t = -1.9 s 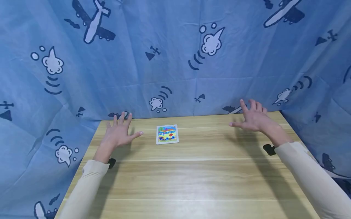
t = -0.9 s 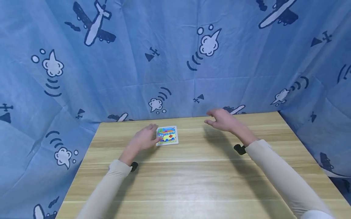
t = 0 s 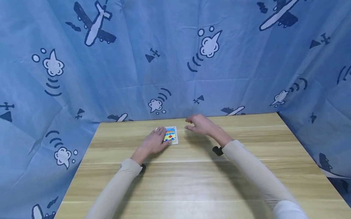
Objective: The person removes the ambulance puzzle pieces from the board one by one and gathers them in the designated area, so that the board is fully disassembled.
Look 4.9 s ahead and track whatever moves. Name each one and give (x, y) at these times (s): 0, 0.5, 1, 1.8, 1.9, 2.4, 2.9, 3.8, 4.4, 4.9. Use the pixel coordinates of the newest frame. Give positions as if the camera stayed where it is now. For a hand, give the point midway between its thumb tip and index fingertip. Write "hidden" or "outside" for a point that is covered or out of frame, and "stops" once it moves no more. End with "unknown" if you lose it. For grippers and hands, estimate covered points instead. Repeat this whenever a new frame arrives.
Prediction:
blue puzzle corner piece with orange stripe: (172, 130) (172, 130) (172, 130) (172, 130) (172, 130) (171, 129) (172, 130) (171, 129) (172, 127) (184, 122)
right hand: (191, 125) (184, 126) (180, 130) (178, 131) (178, 131) (178, 131) (178, 131) (180, 129) (179, 125) (192, 120)

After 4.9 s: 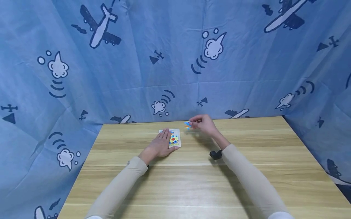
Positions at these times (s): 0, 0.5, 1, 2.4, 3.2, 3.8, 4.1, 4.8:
blue puzzle corner piece with orange stripe: (188, 124) (202, 122) (217, 122) (228, 129) (228, 129) hidden hidden (229, 130)
right hand: (196, 122) (210, 120) (225, 121) (237, 127) (237, 129) (224, 122) (209, 122) (183, 127)

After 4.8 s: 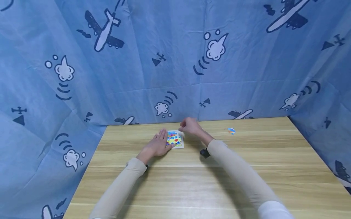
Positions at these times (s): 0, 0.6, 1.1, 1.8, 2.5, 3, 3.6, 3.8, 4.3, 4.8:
blue and red puzzle piece: (172, 134) (172, 134) (172, 134) (172, 133) (178, 126) (195, 125) (211, 123) (215, 124) (221, 129) (222, 130)
right hand: (186, 128) (180, 133) (180, 132) (180, 132) (187, 126) (203, 123) (220, 122) (224, 123) (231, 127) (230, 129)

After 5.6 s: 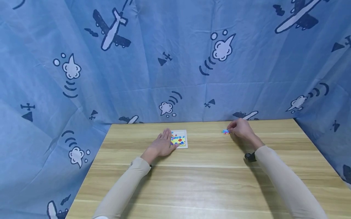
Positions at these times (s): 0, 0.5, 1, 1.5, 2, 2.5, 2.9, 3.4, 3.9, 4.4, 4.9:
right hand: (234, 129) (232, 124) (215, 121) (192, 127) (179, 133) (178, 134) (178, 134) (178, 133) (177, 134) (178, 133) (179, 131)

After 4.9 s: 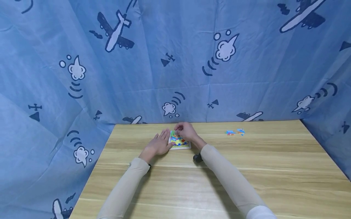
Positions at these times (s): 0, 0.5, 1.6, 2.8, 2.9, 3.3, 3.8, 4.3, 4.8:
green puzzle corner piece: (173, 134) (177, 130) (208, 128) (218, 132) stops
right hand: (182, 131) (185, 128) (216, 125) (225, 130) (226, 130) (225, 130) (225, 128) (210, 127) (195, 134)

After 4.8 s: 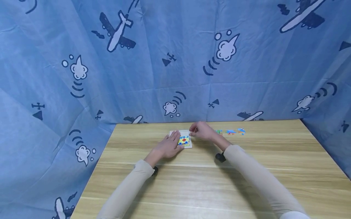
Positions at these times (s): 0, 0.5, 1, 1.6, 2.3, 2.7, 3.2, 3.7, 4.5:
yellow puzzle piece with red cross: (185, 139) (185, 139) (185, 139) (185, 139) (189, 132) (196, 127) (210, 122) (226, 125) (243, 136)
right hand: (196, 133) (194, 139) (194, 139) (195, 137) (197, 130) (205, 124) (220, 120) (236, 123) (252, 133)

